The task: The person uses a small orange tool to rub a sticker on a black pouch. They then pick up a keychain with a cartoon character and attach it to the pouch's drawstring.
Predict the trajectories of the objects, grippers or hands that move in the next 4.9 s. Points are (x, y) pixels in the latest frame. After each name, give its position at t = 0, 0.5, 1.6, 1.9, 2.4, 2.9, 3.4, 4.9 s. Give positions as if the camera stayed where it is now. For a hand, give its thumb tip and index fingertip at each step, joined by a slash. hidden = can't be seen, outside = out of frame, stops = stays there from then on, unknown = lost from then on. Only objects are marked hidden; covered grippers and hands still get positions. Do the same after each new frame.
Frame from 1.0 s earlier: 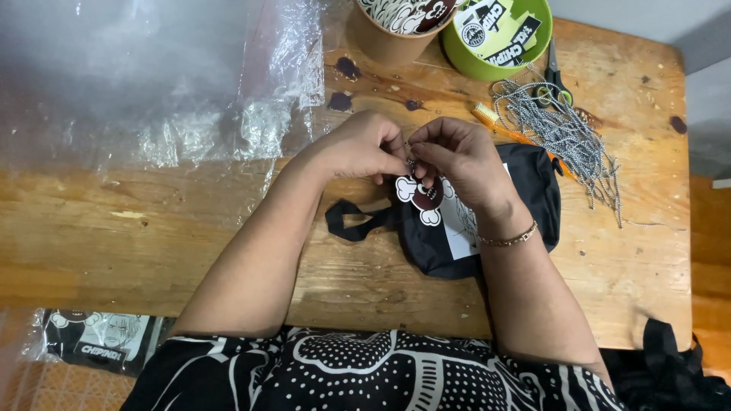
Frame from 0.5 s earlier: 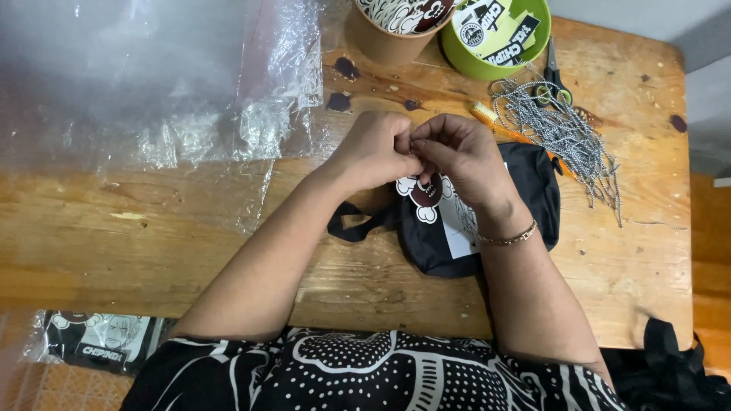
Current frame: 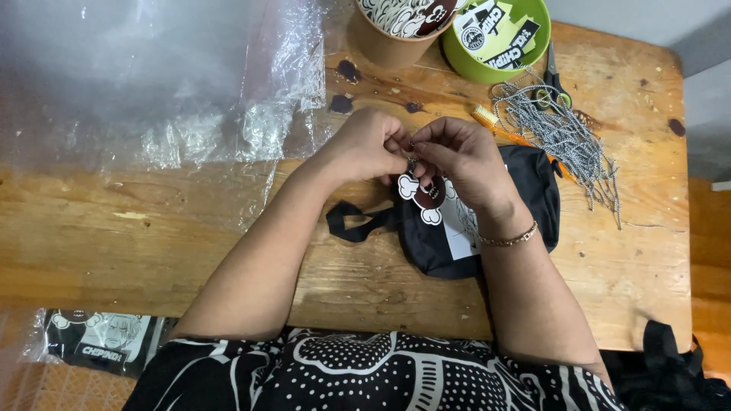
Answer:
left hand: (405, 169)/(408, 158) (415, 169)/(409, 159) (411, 165)/(412, 151) (408, 166)/(415, 150) (385, 157)/(395, 139) (392, 161)/(404, 143) (407, 154)/(421, 134) (409, 158)/(413, 130)
right hand: (418, 148)/(414, 144) (418, 150)/(415, 141) (424, 149)/(419, 141) (420, 149)/(416, 139) (417, 168)/(414, 159) (433, 168)/(425, 163) (426, 152)/(424, 147) (414, 173)/(412, 160)

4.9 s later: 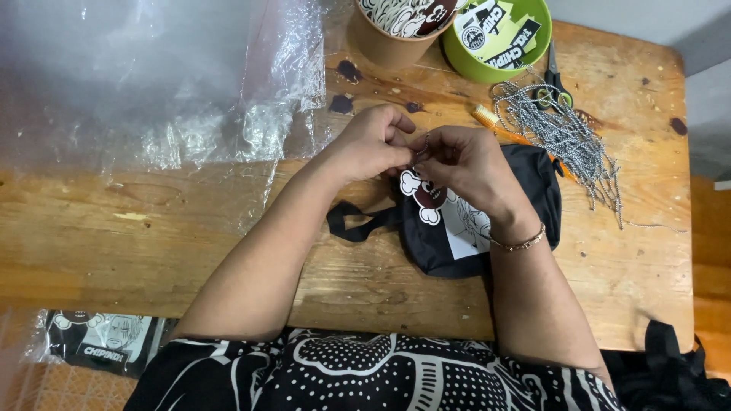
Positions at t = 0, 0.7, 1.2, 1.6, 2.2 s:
left hand: (408, 158)/(412, 130) (417, 164)/(412, 156) (418, 165)/(408, 163) (418, 163)/(409, 163) (417, 156)/(407, 152)
right hand: (414, 173)/(411, 160) (423, 160)/(419, 156) (422, 154)/(419, 159) stops

